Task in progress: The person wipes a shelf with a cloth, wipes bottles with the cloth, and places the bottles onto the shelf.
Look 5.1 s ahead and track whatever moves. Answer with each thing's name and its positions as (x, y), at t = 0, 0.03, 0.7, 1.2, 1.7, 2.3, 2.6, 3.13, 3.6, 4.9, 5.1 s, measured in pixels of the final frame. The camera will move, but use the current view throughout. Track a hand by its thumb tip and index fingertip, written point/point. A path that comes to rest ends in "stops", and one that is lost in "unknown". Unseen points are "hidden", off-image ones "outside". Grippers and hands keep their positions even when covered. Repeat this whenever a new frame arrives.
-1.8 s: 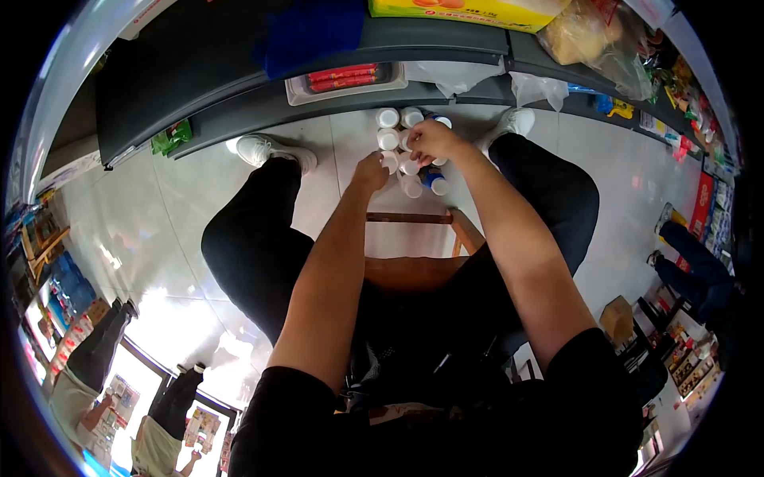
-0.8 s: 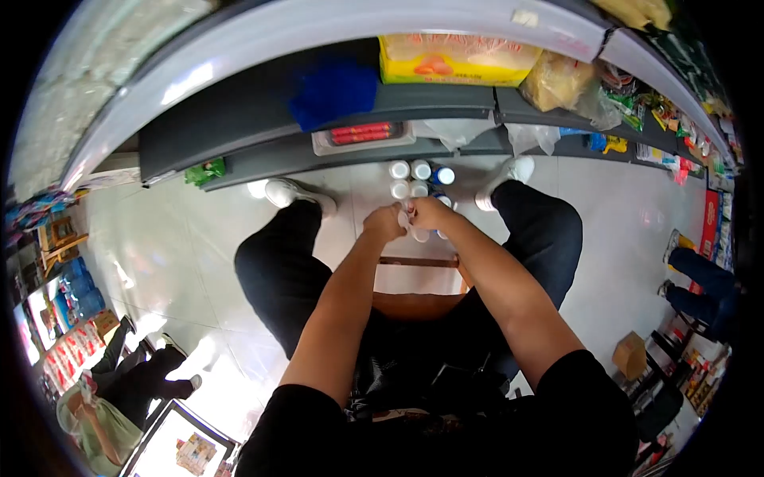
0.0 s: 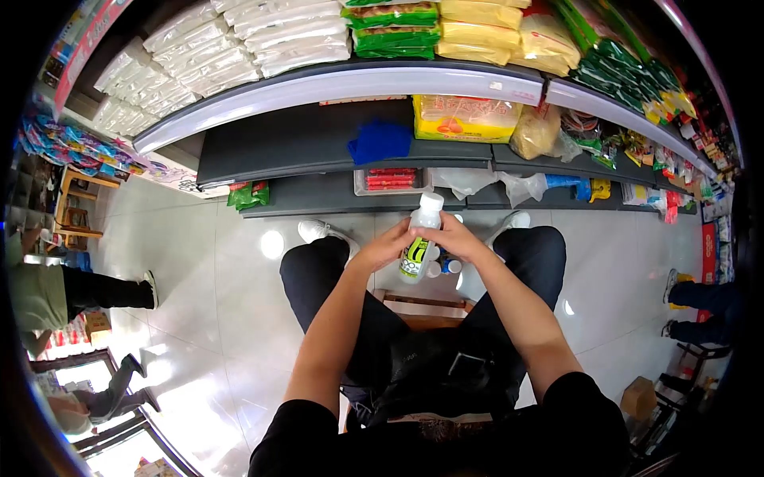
white bottle with lime-green label: (419, 240) (419, 237) (369, 205) (375, 210) (445, 295) (549, 366) (511, 437) outside (518, 442) (521, 444) (526, 439)
blue cloth: (381, 142) (381, 142) (371, 145) (402, 148) (471, 273) (623, 342) (623, 384) (593, 451) (594, 404) (589, 459) (596, 418)
left hand: (416, 229)/(420, 221) (420, 231)/(421, 219) (380, 214)/(372, 187) (389, 227)/(377, 188) (462, 326)/(454, 260) (544, 383)/(552, 332) (546, 451)/(563, 381) outside/(553, 453) (536, 456)/(542, 406) (500, 425)/(544, 464) (509, 427)/(546, 449)
right hand: (417, 229)/(415, 220) (417, 223)/(415, 217) (372, 165)/(362, 139) (412, 136)/(405, 136) (483, 324)/(478, 278) (645, 404)/(652, 362) (636, 435)/(661, 409) outside (592, 461)/(624, 436) outside (594, 468)/(632, 442)

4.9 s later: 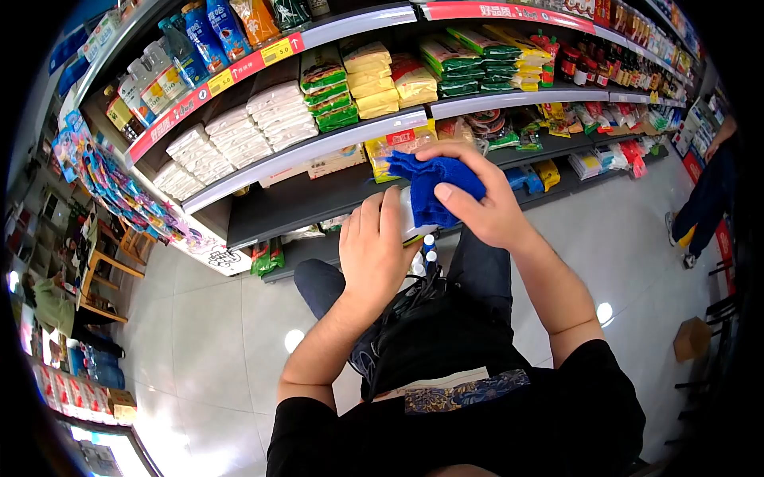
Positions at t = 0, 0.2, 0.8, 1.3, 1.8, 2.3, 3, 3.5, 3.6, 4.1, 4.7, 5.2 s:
white bottle with lime-green label: (412, 222) (418, 223) (418, 236) (417, 250) (427, 242) (419, 218) (399, 226) (385, 235) (386, 231) (399, 255) (355, 198) (388, 234)
blue cloth: (436, 186) (434, 177) (429, 175) (436, 178) (432, 181) (435, 168) (413, 189) (405, 190) (420, 191) (367, 200) (415, 240) (362, 187)
left hand: (412, 239)/(396, 188) (419, 239)/(400, 190) (441, 252)/(422, 211) (433, 258)/(441, 231) (448, 253)/(428, 214) (429, 240)/(403, 200) (404, 220)/(389, 202) (380, 211)/(385, 202) (380, 211)/(383, 203) (363, 210)/(390, 199) (324, 186)/(361, 180) (352, 195)/(376, 179)
right hand: (439, 190)/(429, 158) (432, 179)/(430, 150) (433, 178)/(426, 152) (463, 186)/(441, 149) (430, 186)/(424, 163) (445, 157)/(433, 141) (413, 188)/(417, 170) (410, 207)/(408, 176) (418, 190)/(414, 182) (365, 222)/(361, 180) (419, 227)/(408, 207) (370, 215)/(360, 179)

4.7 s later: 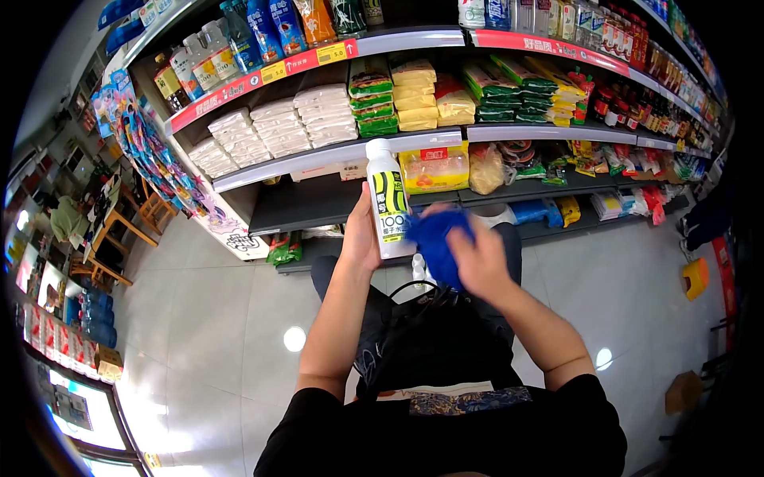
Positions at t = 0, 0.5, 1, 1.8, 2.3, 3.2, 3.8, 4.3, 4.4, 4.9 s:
white bottle with lime-green label: (388, 200) (414, 238) (394, 195) (411, 221) (416, 227) (399, 201) (414, 220) (396, 197) (392, 201) (403, 217)
blue cloth: (439, 243) (399, 189) (405, 257) (424, 185) (474, 198) (398, 246) (420, 159) (395, 237) (396, 257) (437, 153)
left hand: (362, 184)/(396, 184) (387, 197)/(410, 186) (367, 178)/(399, 178) (387, 198)/(416, 199) (394, 206)/(424, 209) (383, 194)/(411, 193) (391, 197)/(420, 193) (375, 198)/(401, 194) (370, 192)/(396, 188) (382, 198)/(416, 195)
right hand: (445, 232)/(437, 213) (402, 215)/(398, 182) (425, 279)/(402, 261) (424, 184)/(424, 169) (490, 178)/(477, 176) (410, 274)/(401, 255) (426, 175)/(425, 148) (402, 268)/(394, 246) (406, 287)/(396, 267) (446, 159)/(438, 148)

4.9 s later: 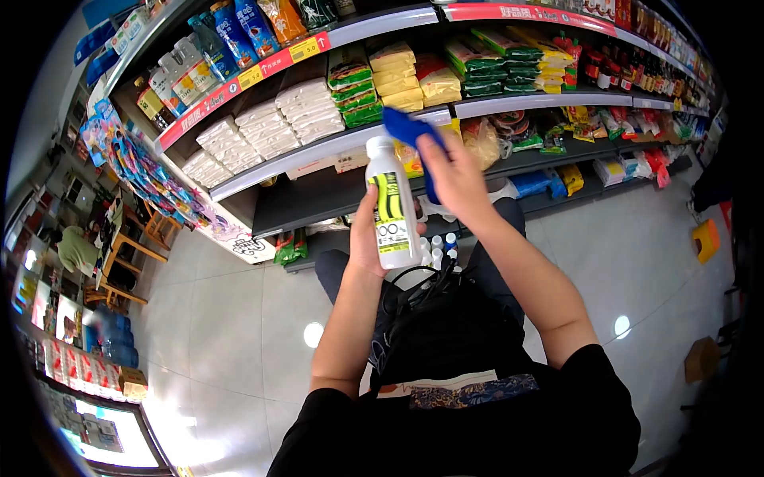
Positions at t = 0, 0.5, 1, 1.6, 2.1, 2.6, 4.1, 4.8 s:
white bottle with lime-green label: (390, 205) (379, 207) (366, 198) (376, 190) (356, 190) (399, 204) (375, 194) (377, 179)
blue cloth: (414, 136) (380, 199) (452, 180) (380, 204) (432, 261) (451, 130) (427, 245) (377, 196)
left hand: (366, 188)/(401, 181) (353, 186)/(378, 176) (337, 184)/(378, 171) (351, 184)/(384, 173) (329, 181)/(359, 163) (374, 189)/(411, 187) (351, 177)/(388, 176) (361, 189)/(391, 176)
right hand: (423, 140)/(416, 130) (392, 220)/(387, 190) (471, 153)/(451, 153) (393, 232)/(381, 202) (436, 229)/(423, 224) (470, 98)/(458, 99) (433, 217)/(418, 215) (392, 226)/(381, 204)

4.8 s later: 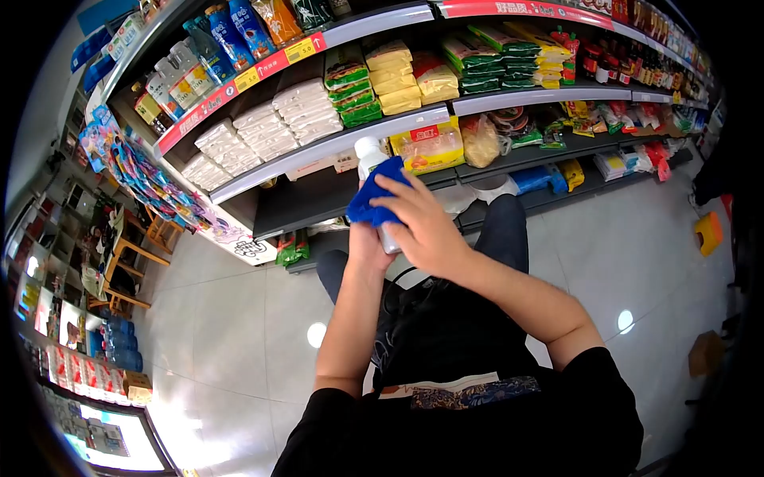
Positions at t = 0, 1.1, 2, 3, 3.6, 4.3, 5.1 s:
white bottle with lime-green label: (375, 179) (371, 185) (368, 179) (373, 193) (375, 199) (368, 200) (392, 202)
blue cloth: (375, 196) (388, 218) (384, 229) (378, 197) (404, 193) (421, 203) (405, 157)
left hand: (359, 189)/(389, 175) (352, 185)/(381, 179) (348, 182)/(378, 177) (349, 183)/(378, 171) (349, 179)/(381, 172) (339, 183)/(371, 172) (363, 186)/(393, 178)
right hand: (390, 226)/(378, 203) (408, 241)/(399, 213) (402, 266)/(386, 246) (398, 224)/(389, 193) (422, 216)/(415, 190) (435, 225)/(431, 197) (423, 169)/(416, 144)

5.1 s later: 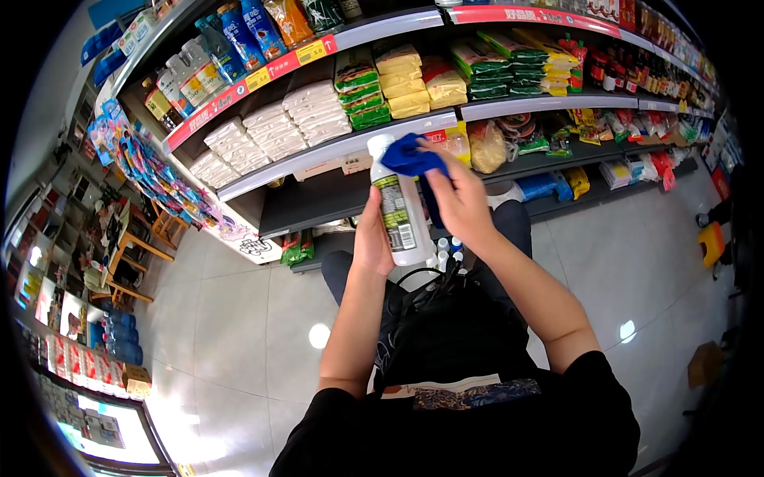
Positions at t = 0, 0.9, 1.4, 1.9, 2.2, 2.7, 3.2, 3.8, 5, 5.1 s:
white bottle with lime-green label: (399, 204) (395, 200) (376, 179) (370, 192) (414, 226) (425, 236) (369, 198) (353, 204) (413, 106) (403, 66)
blue cloth: (413, 161) (419, 173) (387, 196) (464, 200) (411, 162) (437, 186) (426, 183) (370, 183) (357, 122) (357, 122)
left hand: (371, 188)/(401, 180) (359, 188)/(390, 174) (350, 175)/(388, 163) (336, 173)/(378, 162) (404, 207)/(414, 191) (412, 234)/(429, 216) (343, 190)/(377, 184) (336, 202)/(361, 192) (419, 133)/(410, 117) (412, 93)/(397, 79)
right hand: (431, 173)/(424, 148) (436, 183)/(426, 158) (407, 224)/(396, 191) (491, 168)/(470, 159) (417, 147)/(402, 143) (450, 171)/(429, 180) (433, 179)/(430, 178) (379, 204)/(370, 188) (416, 121)/(419, 109) (406, 78)/(408, 68)

